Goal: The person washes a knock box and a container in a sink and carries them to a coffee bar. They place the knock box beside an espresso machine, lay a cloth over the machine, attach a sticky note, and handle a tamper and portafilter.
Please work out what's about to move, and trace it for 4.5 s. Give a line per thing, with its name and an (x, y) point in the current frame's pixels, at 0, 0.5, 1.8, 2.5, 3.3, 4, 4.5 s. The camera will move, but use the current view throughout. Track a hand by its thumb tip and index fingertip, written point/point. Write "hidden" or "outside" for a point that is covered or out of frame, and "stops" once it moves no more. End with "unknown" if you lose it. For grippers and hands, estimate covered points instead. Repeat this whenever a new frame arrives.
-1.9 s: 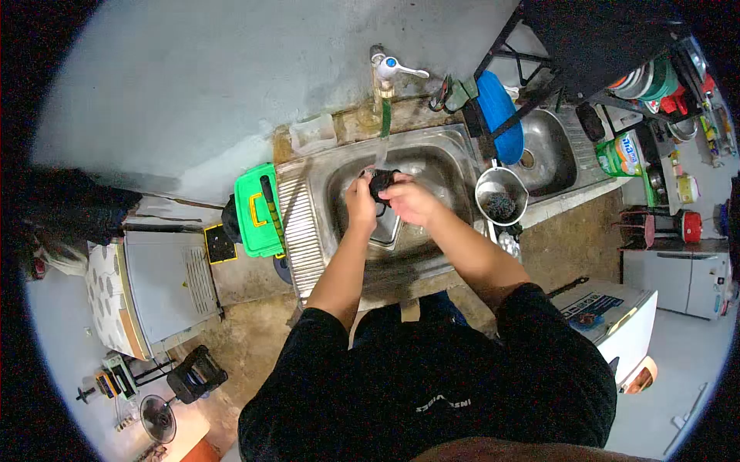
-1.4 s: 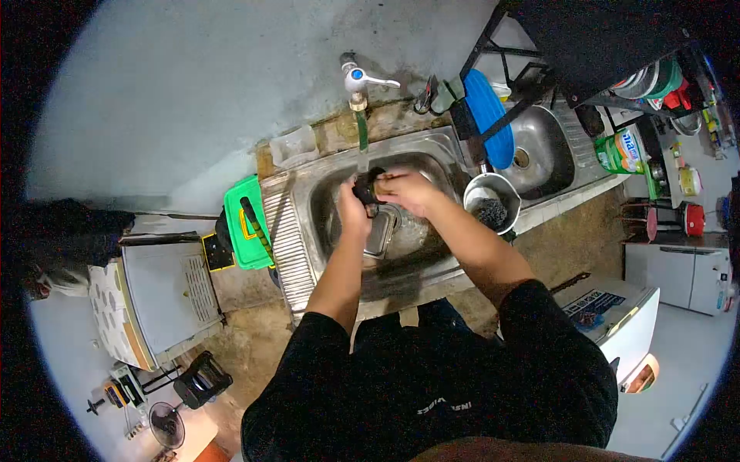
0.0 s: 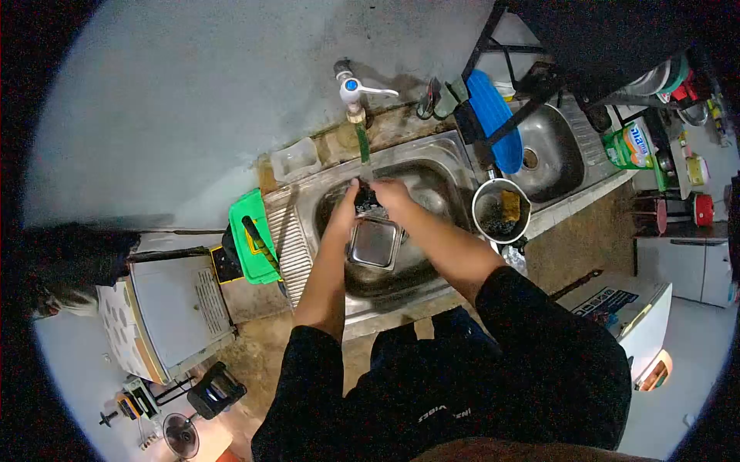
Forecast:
black mug with white lettering: (367, 196) (374, 198) (371, 193) (366, 189) (369, 199) (372, 210) (407, 244)
white faucet lever: (369, 89) (369, 89) (369, 89) (369, 89) (369, 89) (353, 98) (352, 96)
left hand: (354, 180)/(363, 192) (354, 181)/(366, 193) (364, 193)/(357, 187) (379, 214)/(380, 209) (359, 184)/(371, 183) (376, 214)/(372, 208) (398, 249)/(408, 249)
right hand: (370, 180)/(368, 185) (373, 216)/(373, 212) (373, 190)/(379, 173) (366, 186)/(374, 173) (365, 174)/(374, 174) (349, 113)/(357, 99) (416, 233)/(410, 227)

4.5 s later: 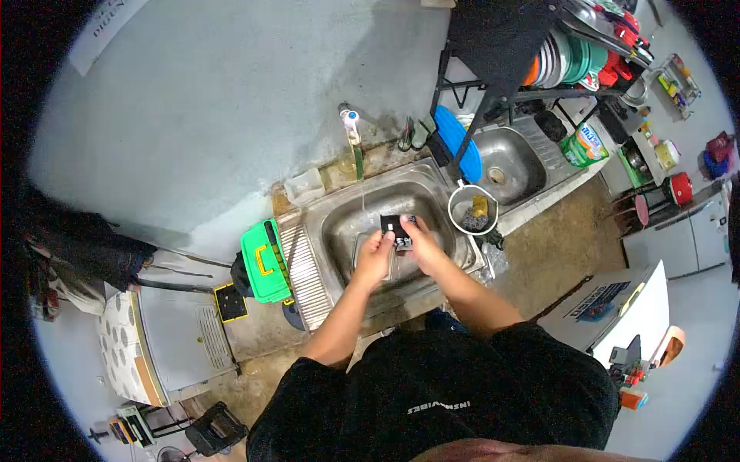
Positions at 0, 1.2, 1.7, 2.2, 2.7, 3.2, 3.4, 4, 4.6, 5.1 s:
black mug with white lettering: (398, 230) (417, 218) (453, 284) (460, 280) (501, 221) (479, 215) (516, 215) (476, 245) (442, 230) (416, 266)
steel knock box with black bar: (372, 256) (372, 256) (378, 251) (377, 238) (326, 235) (344, 231) (341, 239) (381, 285) (366, 373) (390, 378)
left hand: (391, 233)/(399, 235) (367, 260)/(361, 257) (396, 263)/(361, 235) (358, 228)/(375, 232) (296, 243)/(325, 222) (299, 257)/(332, 226) (303, 278)/(330, 235) (364, 316)/(386, 274) (350, 399)/(359, 366) (386, 406)/(387, 378)
right hand: (403, 216)/(399, 221) (414, 212)/(432, 197) (452, 280)/(468, 271) (471, 268)/(474, 270) (542, 224)/(501, 191) (488, 212)/(483, 199) (539, 211)/(514, 192) (487, 226)/(475, 242) (439, 229)/(443, 207) (408, 255)/(404, 255)

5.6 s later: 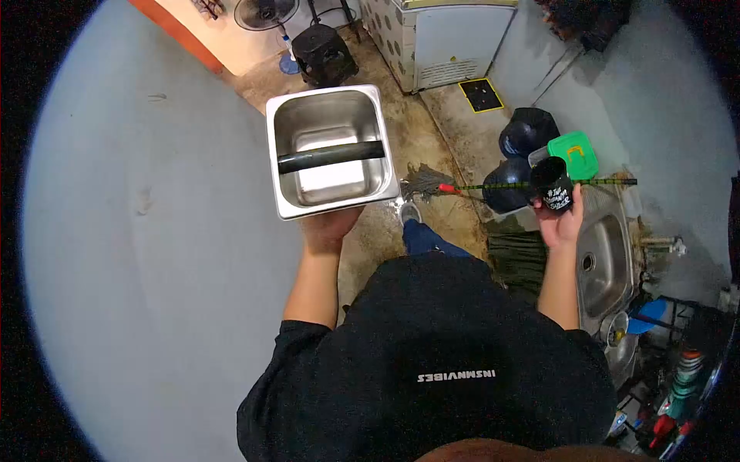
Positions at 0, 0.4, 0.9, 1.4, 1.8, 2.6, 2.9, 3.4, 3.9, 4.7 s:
black mug with white lettering: (553, 185) (486, 121) (413, 108) (425, 123) (434, 133) hidden hidden hidden hidden hidden
steel knock box with black bar: (332, 152) (308, 172) (305, 200) (298, 164) (261, 152) (149, 109) (138, 112) (125, 142) (111, 197) (118, 299)
left hand: (294, 175)/(331, 150) (282, 199)/(305, 163) (290, 235)/(296, 197) (281, 190)/(291, 159) (243, 189)/(252, 152) (138, 137)/(147, 109) (130, 139)/(133, 113) (119, 171)/(120, 148) (111, 225)/(112, 203) (126, 320)/(118, 305)
right hand: (578, 185)/(555, 174) (503, 113)/(484, 113) (408, 97)/(409, 106) (475, 166)/(483, 164) (422, 125)/(433, 118) (349, 95)/(368, 89) (296, 71)/(315, 66) (240, 105)/(254, 95) (169, 171)/(178, 160) (169, 197)/(174, 187)

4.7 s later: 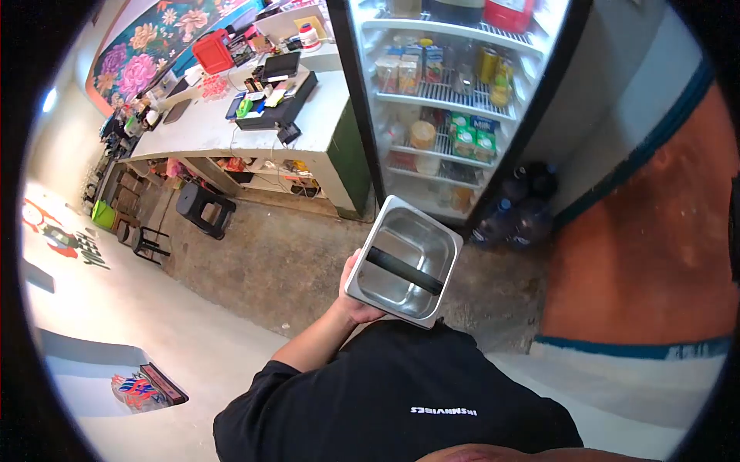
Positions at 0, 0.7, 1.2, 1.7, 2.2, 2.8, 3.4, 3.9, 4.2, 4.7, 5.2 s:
black mug with white lettering: hidden (357, 231) (236, 193) (171, 180) (126, 206) (121, 195) (109, 188) (113, 170) (112, 160) (103, 166) (109, 158)
steel knock box with black bar: (404, 263) (255, 238) (173, 216) (139, 204) (118, 230) (114, 208) (106, 197) (110, 173) (110, 170) (101, 180) (98, 171)
left hand: (359, 250)/(400, 251) (236, 259)/(255, 237) (167, 239)/(175, 218) (134, 225)/(142, 210) (118, 247)/(123, 237) (110, 216)/(118, 212) (103, 206)/(108, 202) (110, 176)/(113, 175) (109, 177)/(111, 174) (101, 187)/(102, 186) (97, 177)/(99, 177)
right hand: (468, 362)/(480, 362) (349, 222)/(357, 224) (236, 175)/(229, 186) (165, 173)/(163, 186) (120, 205)/(123, 217) (117, 191)/(120, 201) (107, 189)/(109, 194) (112, 168)/(113, 171) (111, 156)/(111, 162) (103, 163)/(102, 168) (109, 153)/(107, 159)

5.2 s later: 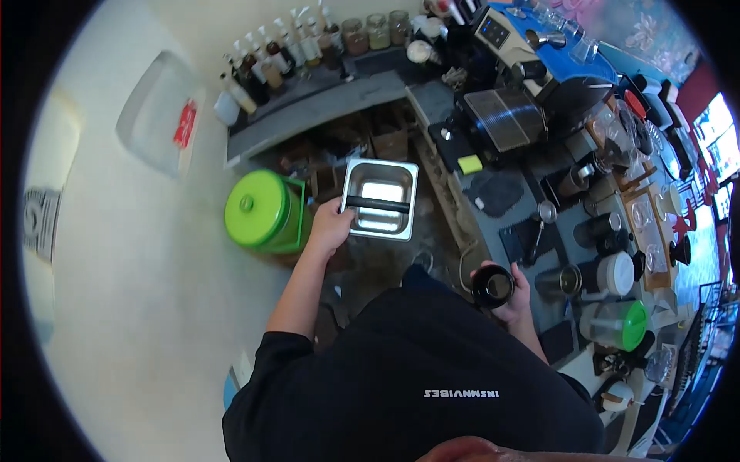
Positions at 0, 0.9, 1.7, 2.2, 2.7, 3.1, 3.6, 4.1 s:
black mug with white lettering: (493, 286) (491, 180) (473, 152) (456, 90) (456, 94) (480, 81) (487, 77) (487, 77)
steel knock box with black bar: (379, 201) (425, 103) (436, 94) (438, 78) stops
dark gray cloth: (495, 192) (495, 192) (495, 192) (495, 192) (495, 192) (495, 192) (497, 184) (465, 126)
left hand: (353, 211)/(358, 205) (412, 86)/(415, 87) (422, 81)/(418, 81) (448, 85)/(454, 91) (441, 89)/(440, 88) (472, 81)/(468, 79) (467, 80)/(470, 75) (464, 178)/(470, 178)
right hand: (515, 263)/(484, 264) (511, 179)/(494, 170) (474, 149)/(480, 152) (447, 95)/(464, 94) (463, 114)/(464, 115) (468, 156)/(472, 158) (506, 183)/(513, 197) (462, 103)/(484, 94)

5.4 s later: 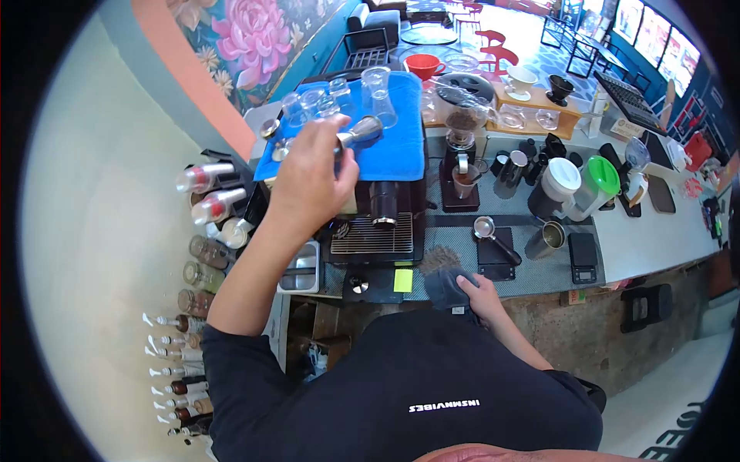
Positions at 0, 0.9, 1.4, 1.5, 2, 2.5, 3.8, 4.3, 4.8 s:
dark gray cloth: (449, 288) (445, 288) (422, 284) (400, 292) (351, 293) (372, 286) (337, 203) (341, 217) (407, 231)
steel jigger: (354, 135) (349, 114) stops
left hand: (346, 149)/(347, 119) (362, 130)/(347, 97) (388, 289)/(409, 266) (365, 283)/(382, 266) (308, 282)/(310, 269) (362, 274)/(376, 269) (321, 220)/(346, 219) (321, 233)/(344, 235) (396, 240)/(413, 245)
right hand: (460, 277)/(454, 280) (459, 286)/(451, 272) (427, 301)/(424, 282) (433, 310)/(423, 286) (413, 273)/(407, 263) (387, 291)/(379, 264) (318, 240)/(327, 209) (322, 248)/(330, 225) (386, 254)/(396, 231)

